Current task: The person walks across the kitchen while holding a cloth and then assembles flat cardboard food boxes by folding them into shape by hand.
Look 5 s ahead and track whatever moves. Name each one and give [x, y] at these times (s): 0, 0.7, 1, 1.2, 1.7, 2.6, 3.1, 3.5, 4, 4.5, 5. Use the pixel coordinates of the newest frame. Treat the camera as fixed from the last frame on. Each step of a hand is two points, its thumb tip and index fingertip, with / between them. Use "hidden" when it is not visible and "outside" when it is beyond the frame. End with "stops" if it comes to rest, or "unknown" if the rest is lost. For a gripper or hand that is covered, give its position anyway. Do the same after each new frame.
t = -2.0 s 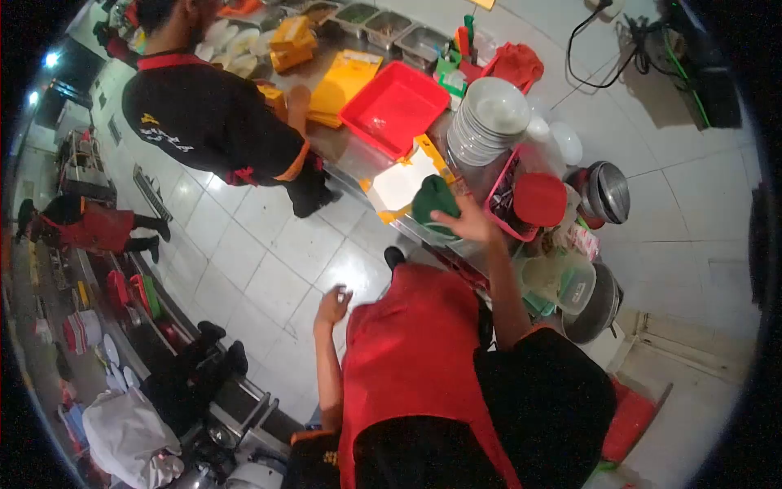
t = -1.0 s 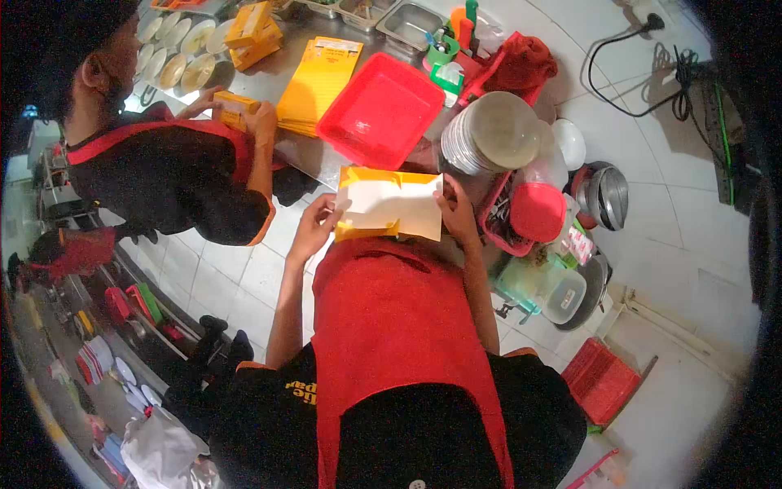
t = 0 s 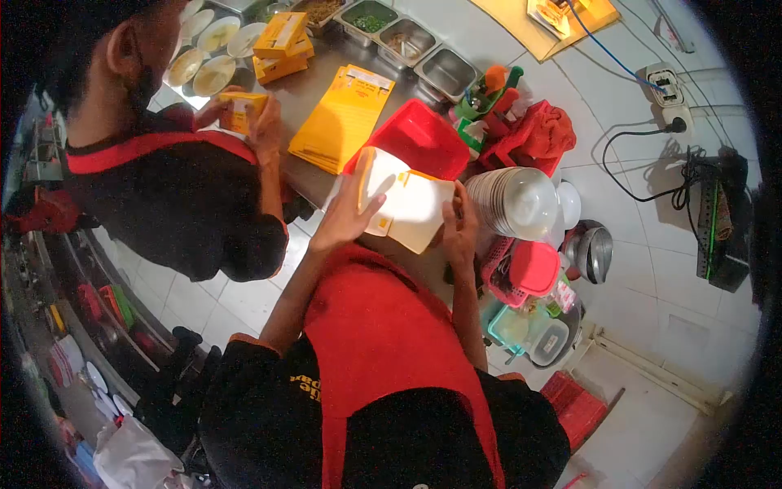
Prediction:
yellow cardboard food box: [406, 200] [414, 213] [403, 241] [414, 248] [403, 230] [397, 226] [390, 226] [387, 228] [380, 220] [397, 228] [398, 164]
left hand: [380, 191]/[362, 151] [402, 231]/[397, 175] [388, 258]/[380, 218] [390, 260]/[388, 240] [383, 203]/[373, 181] [376, 220]/[370, 182] [368, 214]/[369, 196] [356, 208]/[360, 196] [345, 203]/[348, 190] [368, 205]/[374, 201] [355, 157]/[367, 158]
right hand: [447, 203]/[456, 182] [429, 220]/[431, 184] [425, 246]/[450, 217] [424, 248]/[442, 228] [450, 231]/[463, 195] [437, 228]/[433, 211] [428, 224]/[427, 211] [412, 223]/[415, 207] [406, 228]/[408, 205] [439, 198]/[428, 197] [437, 207]/[436, 193]

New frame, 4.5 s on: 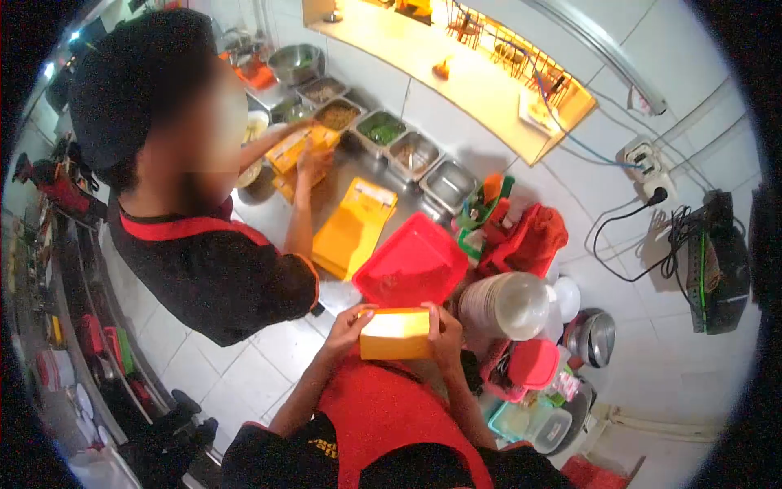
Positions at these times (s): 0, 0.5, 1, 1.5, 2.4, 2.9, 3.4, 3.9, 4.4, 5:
yellow cardboard food box: [395, 334] [395, 279] [403, 319] [382, 325] [381, 324] [384, 329] [384, 329] [386, 327] [398, 332] [394, 342]
left hand: [371, 312]/[377, 309] [361, 269]/[372, 270] [407, 313]/[406, 290] [583, 281]/[610, 331] [328, 236]/[327, 228] [436, 250]/[458, 242] [504, 402]/[549, 408] [512, 439]/[561, 442] [382, 362]/[456, 391] [379, 426]/[404, 422]
right hand: [433, 308]/[425, 307] [433, 315]/[434, 302] [434, 313]/[442, 300] [425, 314]/[432, 297] [427, 311]/[432, 296] [415, 319]/[422, 305] [406, 324]/[413, 306] [406, 323]/[412, 304] [415, 327]/[420, 311] [400, 330]/[402, 313]

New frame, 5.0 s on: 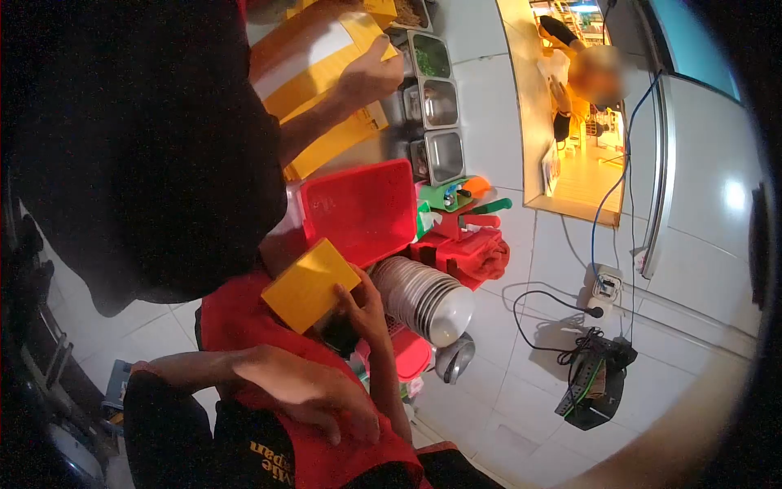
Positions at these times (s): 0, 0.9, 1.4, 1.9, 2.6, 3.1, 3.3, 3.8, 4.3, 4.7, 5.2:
yellow cardboard food box: [310, 286] [324, 290] [336, 257] [362, 133] [346, 106] stops
yellow cardboard food box: [336, 137] [336, 137] [346, 122] [318, 166] [364, 253] [371, 241] [372, 239] [325, 325] [368, 253] [363, 262] [324, 281]
left hand: [341, 437]/[375, 437] [347, 76]/[356, 63] [350, 35]/[354, 29] [347, 125]/[358, 119] [335, 244]/[340, 228] [354, 278]/[370, 241] [350, 283]/[367, 246] [347, 284]/[357, 286] [346, 284]/[355, 268] [377, 272]/[390, 236] [342, 255]/[353, 265]
right hand: [339, 286]/[345, 264] [354, 298]/[359, 283] [371, 270]/[365, 262] [400, 192]/[392, 181] [393, 265]/[391, 263] [383, 293]/[392, 272] [375, 308]/[383, 282] [383, 315]/[384, 305] [391, 300]/[391, 291] [410, 300]/[412, 281] [385, 301]/[388, 290]

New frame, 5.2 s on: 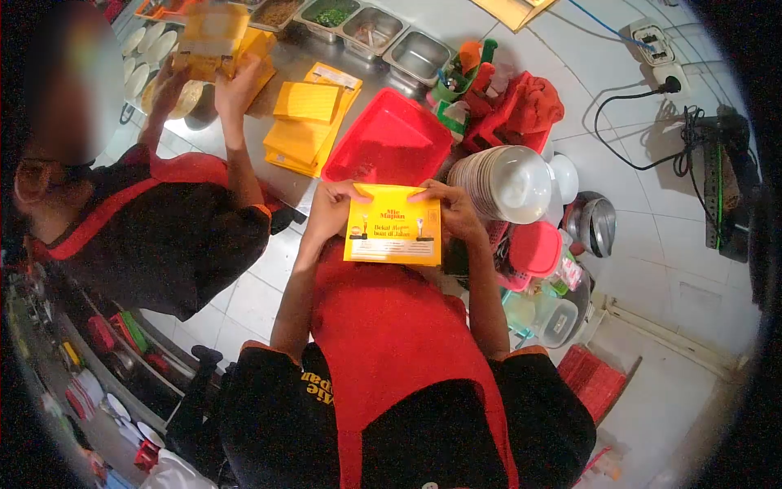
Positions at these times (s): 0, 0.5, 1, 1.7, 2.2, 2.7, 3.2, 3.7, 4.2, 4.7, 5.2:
yellow cardboard food box: [393, 225] [406, 201] [403, 206] [397, 218] [393, 214] [388, 185] [387, 202] [379, 226] [382, 210] [364, 200] [380, 189]
left hand: [360, 200]/[370, 201] [377, 197]/[379, 177] [379, 175]/[383, 168] [376, 188]/[380, 174] [360, 176]/[365, 155] [367, 183]/[367, 164] [364, 187]/[365, 166] [353, 191]/[365, 192] [349, 177]/[361, 171] [343, 225]/[333, 182] [337, 213]/[343, 189]
right hand: [421, 210]/[412, 201] [427, 203]/[423, 189] [429, 179]/[427, 176] [423, 177]/[423, 172] [427, 166]/[422, 164] [413, 189]/[410, 170] [424, 183]/[413, 167] [421, 182]/[403, 185] [416, 194]/[406, 175] [396, 213]/[391, 177] [407, 186]/[408, 165]

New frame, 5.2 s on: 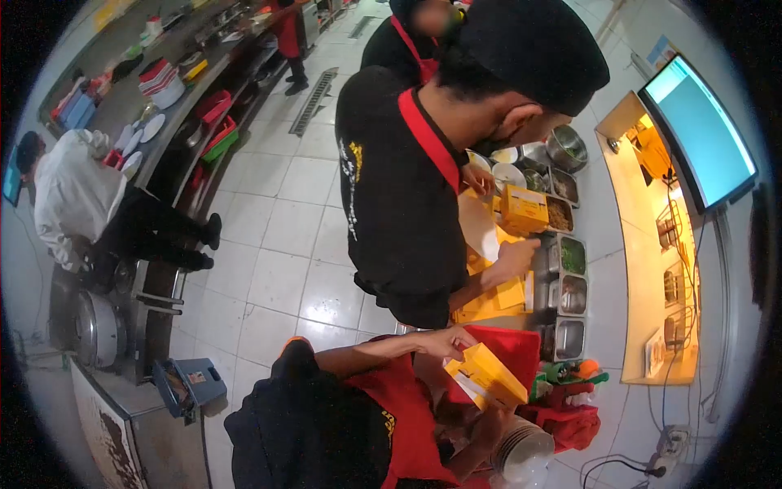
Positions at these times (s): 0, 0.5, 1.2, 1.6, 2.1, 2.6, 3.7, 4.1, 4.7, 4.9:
yellow cardboard food box: [485, 378] [502, 364] [484, 374] [499, 370] [483, 384] [468, 382] [473, 378] [479, 393] [487, 381] [486, 380]
left hand: [464, 361]/[484, 357] [482, 370]/[495, 336] [476, 356]/[490, 336] [487, 355]/[479, 356] [464, 372]/[478, 357] [466, 366]/[466, 350] [465, 350]/[469, 344] [462, 393]/[463, 382] [462, 400]/[470, 373] [460, 401]/[472, 377]
right hand: [490, 392]/[502, 384] [490, 389]/[502, 381] [482, 384]/[492, 381] [496, 405]/[497, 392] [490, 398]/[511, 388] [478, 399]/[490, 390] [460, 426]/[477, 413] [467, 427]/[484, 419] [471, 427]/[485, 424] [469, 425]/[480, 421]

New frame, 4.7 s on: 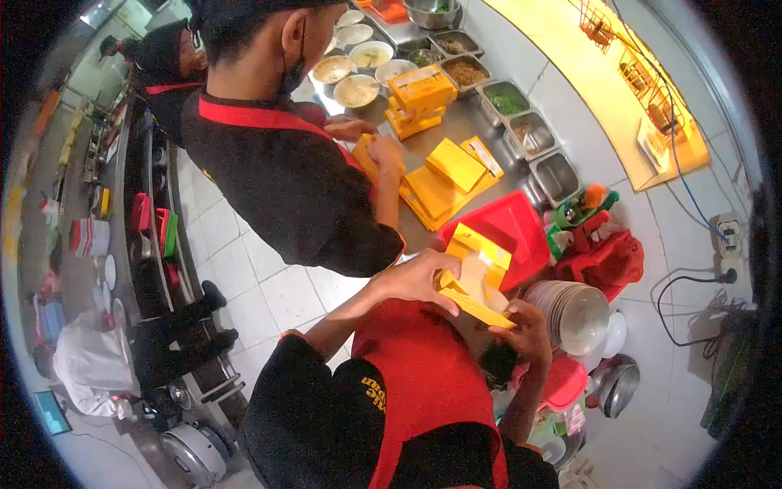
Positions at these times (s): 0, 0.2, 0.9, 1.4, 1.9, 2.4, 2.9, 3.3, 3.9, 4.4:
yellow cardboard food box: [475, 278] [473, 277] [481, 285] [484, 261] [505, 242] [522, 263] [474, 295] [473, 285] [474, 287] [470, 304]
left hand: [458, 312]/[450, 280] [455, 315]/[452, 284] [449, 310]/[456, 288] [454, 294]/[457, 273] [465, 272]/[466, 255] [469, 266]/[474, 263] [488, 260]/[491, 212] [481, 254]/[475, 203] [458, 246]/[471, 216] [416, 320]/[451, 268]
right hand: [493, 330]/[506, 319] [490, 328]/[499, 318] [492, 342]/[491, 330] [489, 329]/[491, 316] [505, 295]/[514, 286] [562, 277]/[569, 262] [489, 289]/[497, 278] [508, 271]/[532, 256] [516, 283]/[531, 256] [511, 301]/[521, 286]

